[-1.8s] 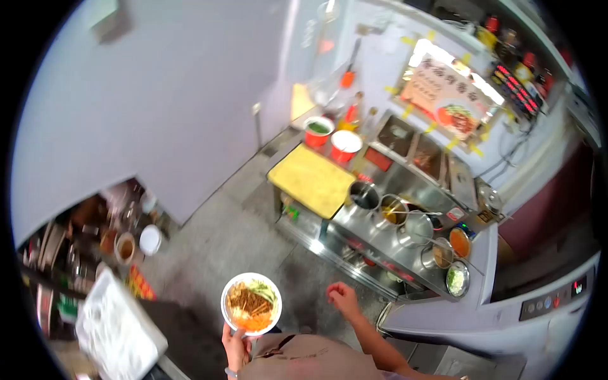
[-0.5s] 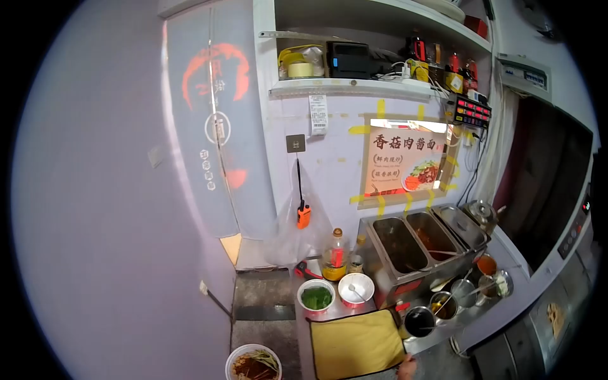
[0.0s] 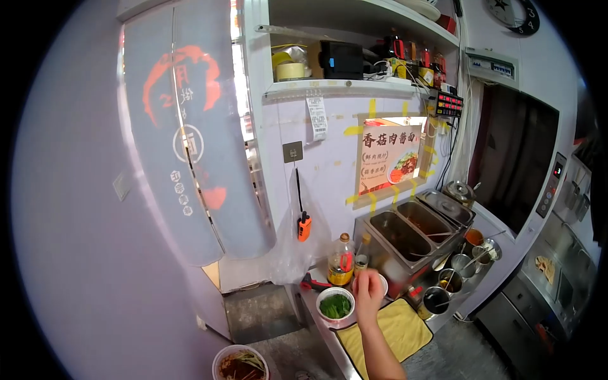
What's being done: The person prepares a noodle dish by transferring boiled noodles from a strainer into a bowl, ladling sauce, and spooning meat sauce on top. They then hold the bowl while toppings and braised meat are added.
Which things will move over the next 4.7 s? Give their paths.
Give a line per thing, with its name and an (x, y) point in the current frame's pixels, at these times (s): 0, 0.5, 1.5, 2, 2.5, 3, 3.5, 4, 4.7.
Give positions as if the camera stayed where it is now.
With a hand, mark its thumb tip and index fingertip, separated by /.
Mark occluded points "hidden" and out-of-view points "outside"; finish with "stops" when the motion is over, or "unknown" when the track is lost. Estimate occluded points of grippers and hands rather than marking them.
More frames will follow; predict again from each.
bowl of noodles with toppings: hidden hidden (199, 238) (193, 248) (203, 256) (207, 225) (233, 216) (250, 207) (242, 190)
white paper order ticket: (317, 117) (317, 117) (203, 174) (245, 145) (305, 150) (353, 216) (406, 265) (422, 246) (340, 162)
blue curtain panel with small lettering: (160, 142) (160, 142) (160, 142) (135, 174) hidden hidden hidden hidden hidden
blue curtain panel with logo: (220, 133) (220, 133) (203, 130) (250, 149) (331, 270) hidden hidden hidden hidden

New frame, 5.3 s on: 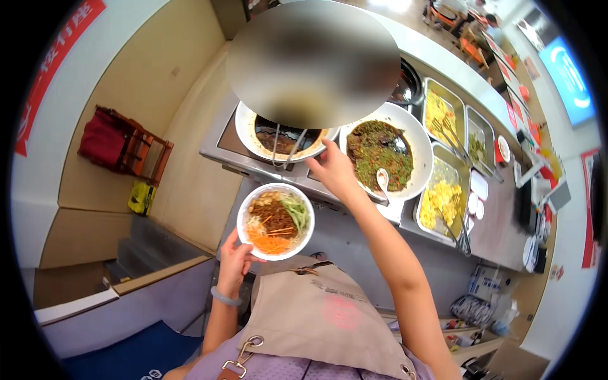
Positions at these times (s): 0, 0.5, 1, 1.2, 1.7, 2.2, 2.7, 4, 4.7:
bowl of noodles with toppings: (275, 221) (234, 219) (264, 192) (273, 183) (293, 159) (296, 150) stops
metal slotted tongs: (286, 146) (282, 144) (303, 132) (309, 134) (372, 125) (420, 156) (407, 154) (398, 142) (417, 133)
dark braised vegetable piece: hidden hidden hidden hidden hidden (389, 130) (389, 130) (375, 129) (379, 128)
left hand: (250, 244)/(247, 223) (221, 243)/(217, 229) (250, 221)/(246, 206) (259, 210)/(256, 195) (278, 184)/(271, 169) (280, 172)/(272, 161) stops
right hand: (311, 159)/(327, 144) (274, 150)/(305, 127) (308, 145)/(324, 139) (320, 151)/(333, 134) (383, 133)/(378, 138) (423, 154)/(421, 163) (409, 150)/(407, 158) (401, 145)/(399, 148) (410, 148)/(422, 144)

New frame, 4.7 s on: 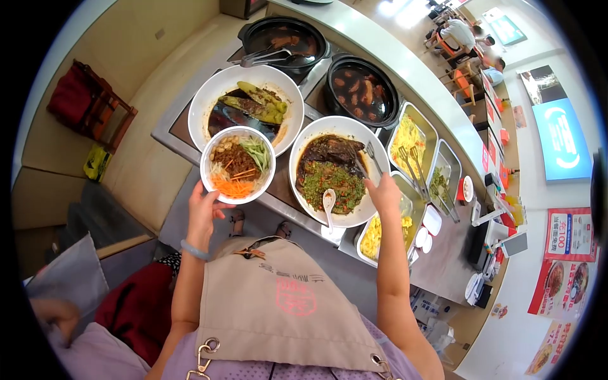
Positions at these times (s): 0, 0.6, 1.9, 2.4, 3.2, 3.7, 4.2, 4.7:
bowl of noodles with toppings: (237, 164) (237, 164) (246, 162) (247, 159) stops
metal slotted tongs: (376, 165) (348, 158) (367, 175) (372, 176) (335, 164) (292, 176) (291, 160) (299, 178)
dark braised vegetable piece: (337, 149) (343, 148) (344, 146) (350, 145) (294, 135) (253, 174) (252, 171) (257, 173)
left hand: (215, 189)/(212, 174) (216, 188)/(211, 173) (223, 185)/(217, 173) (225, 183)/(217, 172) (223, 178)/(220, 172) (223, 182)/(218, 173) (225, 182)/(220, 175) (228, 180)/(223, 173)
right hand: (364, 179)/(378, 177) (348, 176)/(362, 161) (370, 180)/(364, 180) (377, 181)/(370, 181) (348, 178)/(335, 176) (310, 184)/(302, 181) (319, 179)/(317, 156) (325, 200)/(328, 176)

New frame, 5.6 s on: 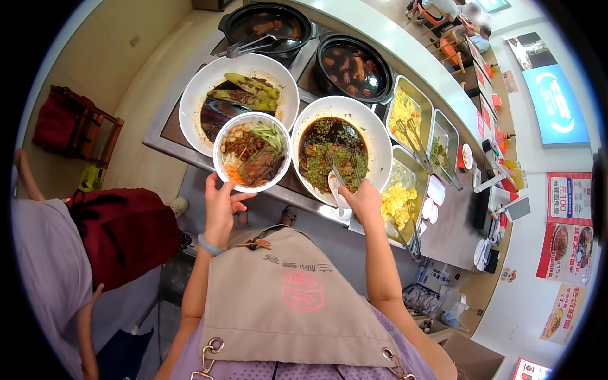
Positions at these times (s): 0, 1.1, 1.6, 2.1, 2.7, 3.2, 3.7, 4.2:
metal slotted tongs: (346, 177) (342, 170) (328, 165) (334, 151) (345, 161) (350, 153) (351, 158) (355, 153)
right hand: (340, 186)/(362, 188) (338, 183)/(359, 186) (328, 180)/(348, 172) (334, 163)/(354, 158) (343, 176)/(362, 171) (352, 166)/(371, 157) (356, 175)/(375, 164) (366, 167)/(375, 156)

